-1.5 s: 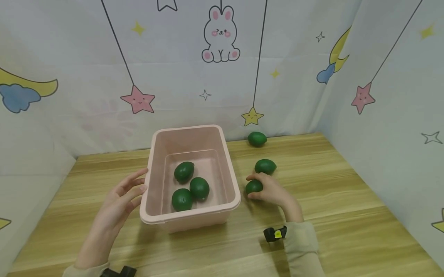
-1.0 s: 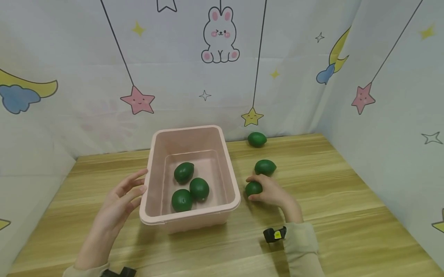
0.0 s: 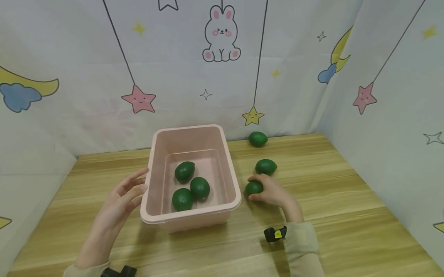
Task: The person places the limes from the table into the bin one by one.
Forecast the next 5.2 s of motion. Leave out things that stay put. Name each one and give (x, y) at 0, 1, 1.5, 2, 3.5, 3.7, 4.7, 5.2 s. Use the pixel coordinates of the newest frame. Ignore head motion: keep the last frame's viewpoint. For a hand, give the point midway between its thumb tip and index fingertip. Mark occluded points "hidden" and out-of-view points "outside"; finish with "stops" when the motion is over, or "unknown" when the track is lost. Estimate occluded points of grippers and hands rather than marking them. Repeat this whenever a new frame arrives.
green lime: (255, 188) (256, 186) (256, 184) (257, 179) (251, 171) (251, 170) (246, 159) (239, 157)
right hand: (245, 187) (246, 186) (246, 182) (245, 179) (240, 170) (240, 170) (234, 161) (226, 158)

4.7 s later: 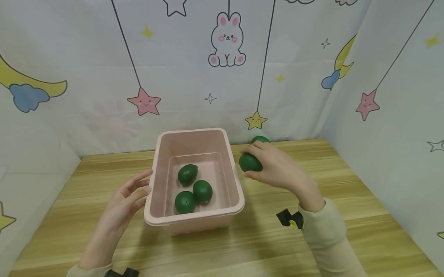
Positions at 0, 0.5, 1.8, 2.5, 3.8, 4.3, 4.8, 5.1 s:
green lime: (250, 163) (243, 161) (217, 152) (208, 151) (200, 152) (199, 154) stops
right hand: (238, 164) (231, 162) (208, 155) (199, 153) (191, 156) stops

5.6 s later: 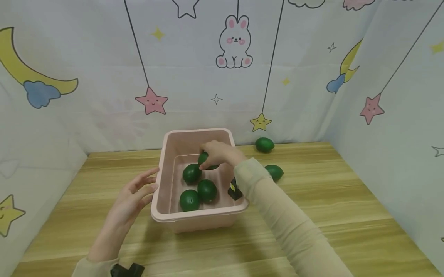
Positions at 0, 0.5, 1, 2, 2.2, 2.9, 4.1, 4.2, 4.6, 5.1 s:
green lime: (207, 160) (209, 163) (215, 168) stops
right hand: (198, 162) (198, 164) (200, 165) (198, 160) (198, 159) (194, 151) (204, 148) (206, 148) (214, 151) (224, 155)

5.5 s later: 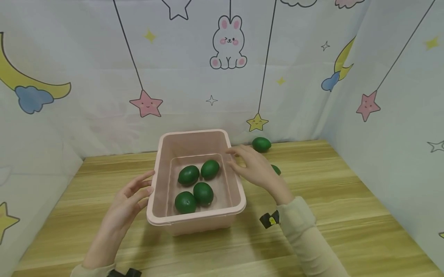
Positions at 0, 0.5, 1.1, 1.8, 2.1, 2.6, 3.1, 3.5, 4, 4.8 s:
green lime: (275, 170) (275, 170) (275, 170) (275, 170) (275, 170) (275, 170) (275, 170) (266, 169) stops
right hand: (224, 157) (229, 156) (238, 158) (249, 160) (253, 162) (255, 164) (256, 167) stops

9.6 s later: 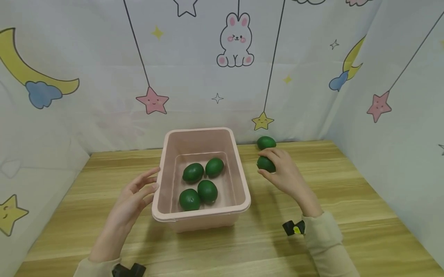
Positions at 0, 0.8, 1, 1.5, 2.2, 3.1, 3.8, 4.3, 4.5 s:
green lime: (266, 164) (262, 160) (261, 159) (257, 159) (251, 160) (239, 167) (231, 173) (225, 180) (224, 181)
right hand: (254, 162) (249, 159) (247, 158) (243, 159) (237, 161) (225, 167) (217, 176) (212, 182) (211, 183)

